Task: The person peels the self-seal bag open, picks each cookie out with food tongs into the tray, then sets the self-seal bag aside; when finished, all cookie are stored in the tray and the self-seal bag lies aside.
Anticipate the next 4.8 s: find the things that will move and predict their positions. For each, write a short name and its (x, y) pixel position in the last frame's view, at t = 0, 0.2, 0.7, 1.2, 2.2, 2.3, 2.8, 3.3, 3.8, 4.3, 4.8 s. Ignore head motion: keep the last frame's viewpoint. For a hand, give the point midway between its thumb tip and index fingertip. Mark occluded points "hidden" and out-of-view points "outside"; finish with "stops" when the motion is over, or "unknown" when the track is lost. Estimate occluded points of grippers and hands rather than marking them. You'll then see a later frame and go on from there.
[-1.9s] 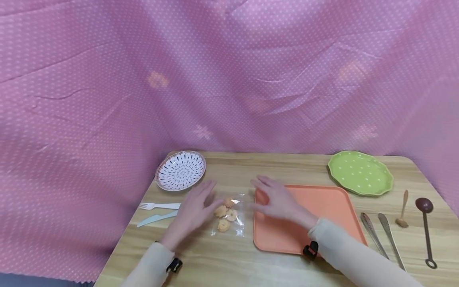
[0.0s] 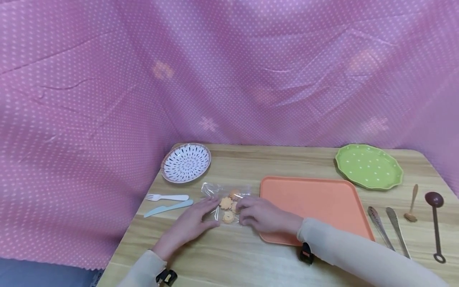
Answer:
left hand: (216, 211) (217, 210) (216, 211) (217, 211) (214, 209) (215, 207) (228, 204) stops
right hand: (238, 223) (242, 221) (248, 221) (245, 203) (249, 202) (249, 202) (249, 202) (249, 202) (249, 202) (299, 188) (391, 242)

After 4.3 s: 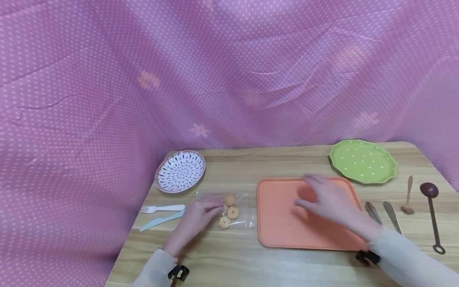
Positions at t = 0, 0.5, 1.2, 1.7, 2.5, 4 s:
metal food tongs: (385, 220) (385, 220) (384, 200) (287, 203) (254, 207) (283, 203)
round ring cookie: (232, 213) (232, 213) (232, 213) (232, 213) (233, 212) (282, 220)
right hand: (294, 189) (390, 238) (378, 206) (287, 204) (260, 209) (288, 203)

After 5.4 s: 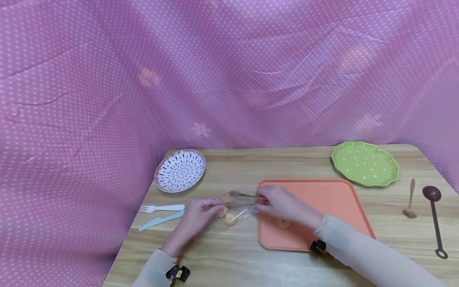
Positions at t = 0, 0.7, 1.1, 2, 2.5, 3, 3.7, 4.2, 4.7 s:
metal food tongs: (251, 200) (300, 201) (309, 206) (262, 202) (243, 204) (251, 205) (308, 187) (306, 186) (265, 205)
golden swirl cookie: (228, 199) (273, 202) (281, 205) (280, 206) (280, 206) (280, 206) (280, 206) (280, 206) hidden
flower-shaped cookie: (222, 212) (222, 212) (222, 212) (222, 212) (226, 211) (229, 210) (285, 189) stops
right hand: (254, 205) (302, 204) (314, 208) (267, 203) (248, 205) (254, 206) (313, 190) (309, 189) (271, 207)

